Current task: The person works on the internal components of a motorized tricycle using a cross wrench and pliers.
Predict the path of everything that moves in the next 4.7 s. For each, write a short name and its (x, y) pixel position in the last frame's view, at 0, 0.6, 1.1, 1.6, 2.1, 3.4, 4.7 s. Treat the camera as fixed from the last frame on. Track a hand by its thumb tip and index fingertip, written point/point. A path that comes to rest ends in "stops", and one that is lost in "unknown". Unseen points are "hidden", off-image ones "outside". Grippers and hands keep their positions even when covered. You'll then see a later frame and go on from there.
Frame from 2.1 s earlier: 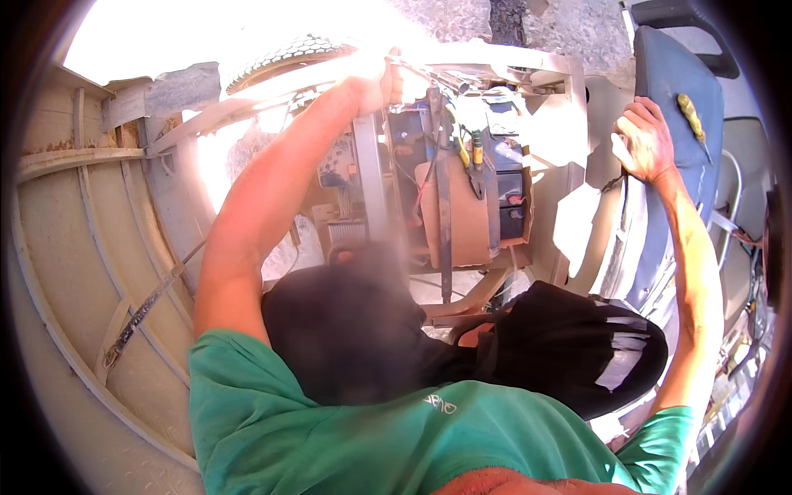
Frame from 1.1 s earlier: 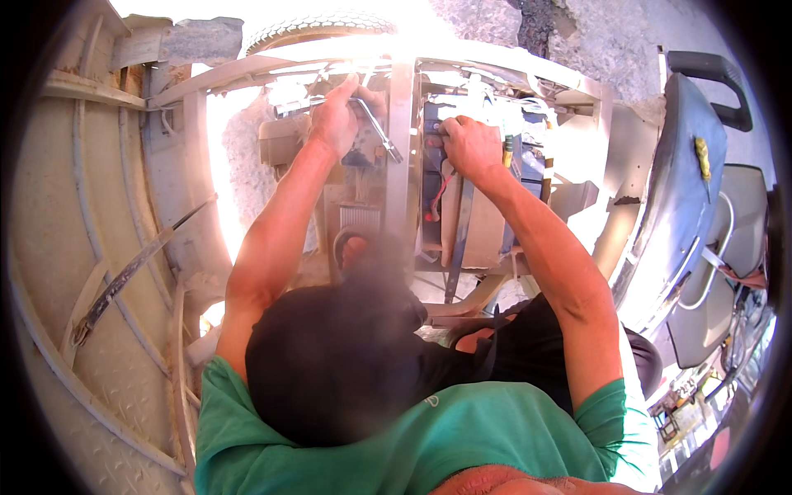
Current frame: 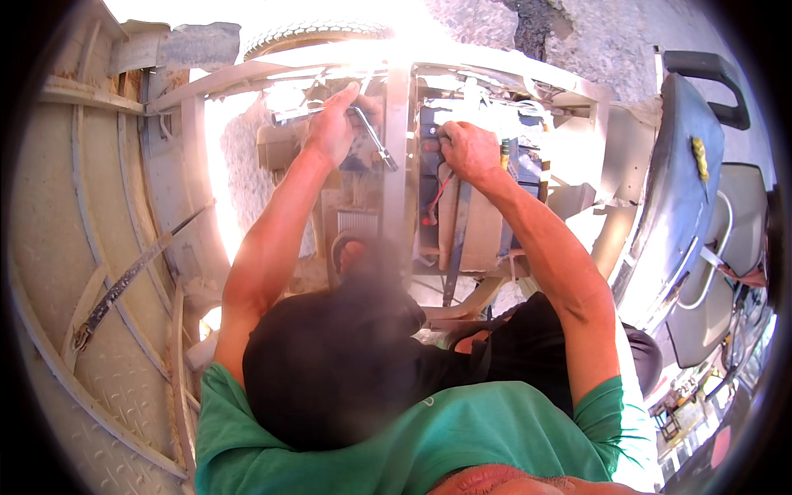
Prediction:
Y-shaped chrome socket wrench: (356, 110) (492, 128) (679, 247) (674, 245) stops
long T-handle socket wrench: hidden (717, 328) (717, 328) (717, 328) (717, 328) (681, 314) (686, 229)
left hand: (351, 84)/(369, 105) (475, 93)/(508, 116) (487, 187)/(495, 162) (459, 170)/(468, 158) (455, 160)/(462, 152) (432, 157)/(436, 151) (428, 164)/(432, 159)
right hand: (445, 138)/(446, 135) (498, 164)/(486, 177) (667, 264)/(663, 265) (664, 262)/(660, 268) (668, 282)/(661, 292) (676, 294)/(669, 296) (687, 264)/(681, 260)

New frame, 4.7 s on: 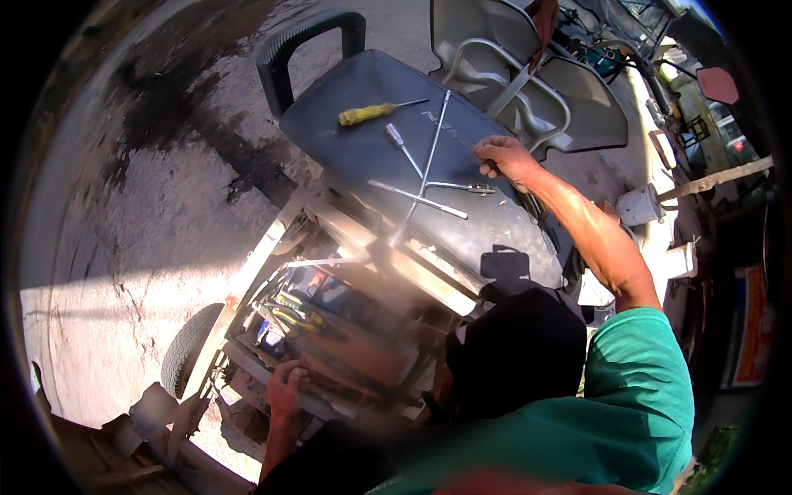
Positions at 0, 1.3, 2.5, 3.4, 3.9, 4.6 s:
right hand: (482, 151)/(479, 155) (532, 184)/(529, 190) (504, 203)/(510, 200) (509, 234)/(515, 228) (503, 245)/(502, 247) (579, 196)/(572, 203)

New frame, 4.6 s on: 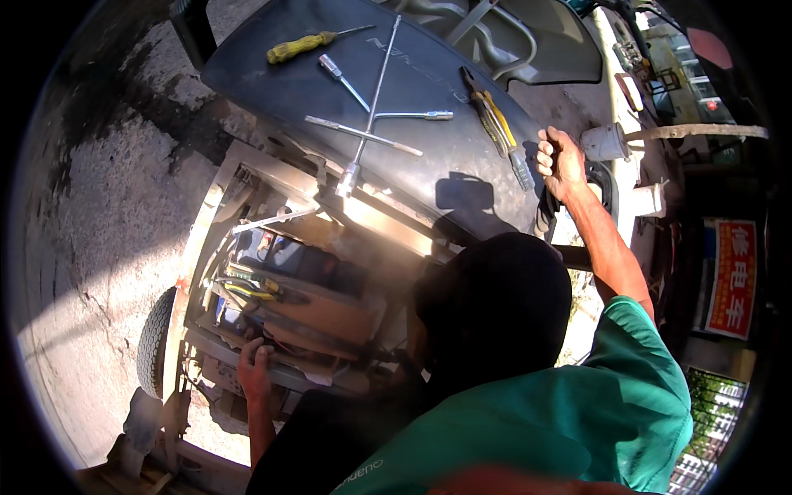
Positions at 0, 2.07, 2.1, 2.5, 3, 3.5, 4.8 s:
pliers with green and yellow handles: (254, 286) (262, 286) (264, 290) (332, 164) (431, 81) stops
left hand: (261, 348)/(261, 340) (264, 306)/(262, 292) (265, 307)/(263, 294) (312, 199)/(299, 193) (442, 122)/(427, 100) (430, 120)/(408, 106) (542, 258)/(529, 252)
right hand: (551, 128)/(542, 136) (592, 181)/(604, 193) (591, 181)/(603, 192) (588, 190)/(600, 199) (587, 197)/(596, 205) (583, 208)/(586, 212) (595, 178)/(590, 188)

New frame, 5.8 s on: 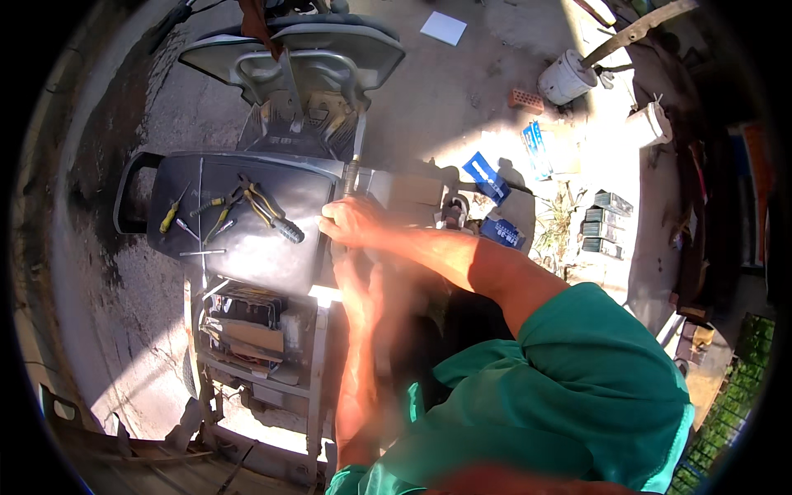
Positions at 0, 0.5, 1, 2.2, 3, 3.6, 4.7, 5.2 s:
left hand: (378, 267)/(354, 250) (381, 255)/(351, 253) (402, 187)/(389, 188) (424, 15)/(421, 21) outside outside outside outside
right hand: (325, 220)/(338, 223) (352, 211)/(359, 225) (597, 259)/(595, 259) (558, 77)/(556, 79) (561, 53)/(558, 54) (585, 30)/(583, 29) (605, 19)/(602, 13) (630, 44)/(627, 39)

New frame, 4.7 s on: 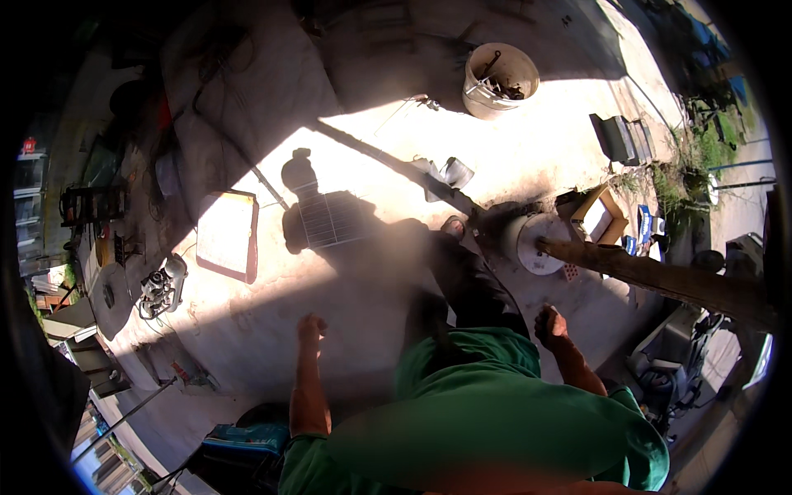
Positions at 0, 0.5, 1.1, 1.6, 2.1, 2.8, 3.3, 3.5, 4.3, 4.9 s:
left hand: (315, 314)/(316, 312) (361, 307)/(364, 304) (318, 218)/(323, 221) (362, 147)/(363, 152) (373, 152)/(372, 157) (419, 170)/(427, 172) (479, 170)/(487, 175) (466, 169)/(473, 176) (345, 229)/(352, 233) (346, 342)/(347, 349)
right hand: (545, 304)/(547, 317) (549, 237)/(545, 247) (534, 276)/(524, 284) (529, 293)/(519, 301) (538, 301)/(531, 301) (547, 225)/(533, 222) (504, 160)/(504, 141) (522, 200)/(514, 193) (550, 237)/(550, 243) (506, 215)/(509, 217)

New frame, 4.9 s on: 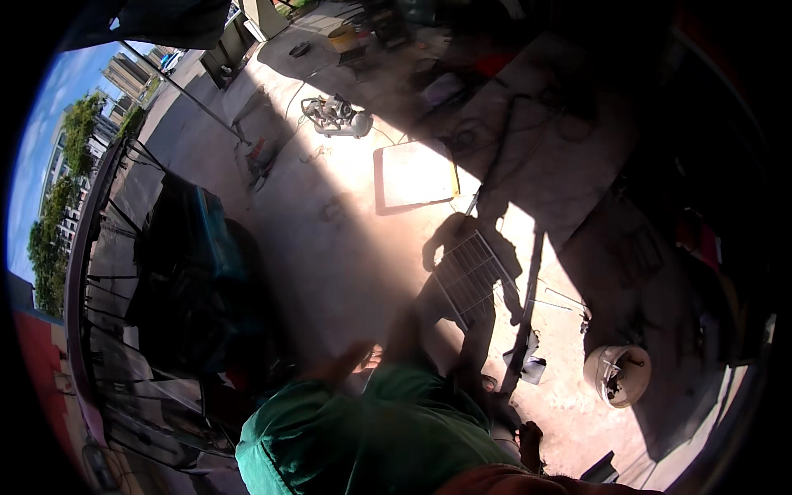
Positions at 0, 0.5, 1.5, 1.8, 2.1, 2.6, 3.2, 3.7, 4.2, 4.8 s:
left hand: (378, 346)/(373, 349) (337, 302)/(338, 312) (297, 231)/(300, 235) (293, 220)/(296, 225) (297, 173)/(299, 178) (298, 139)/(298, 142) (315, 96)/(316, 96) (339, 59)/(342, 60) (360, 48)/(359, 48) (370, 26)/(371, 29)
right hand: (519, 427)/(518, 430) (480, 366)/(479, 370) (438, 190)/(437, 192) (415, 163)/(414, 167) (411, 165)/(409, 168) (398, 127)/(398, 130) (397, 90)/(398, 94) (412, 62)/(413, 63) (405, 59)/(404, 65) (375, 47)/(375, 50)

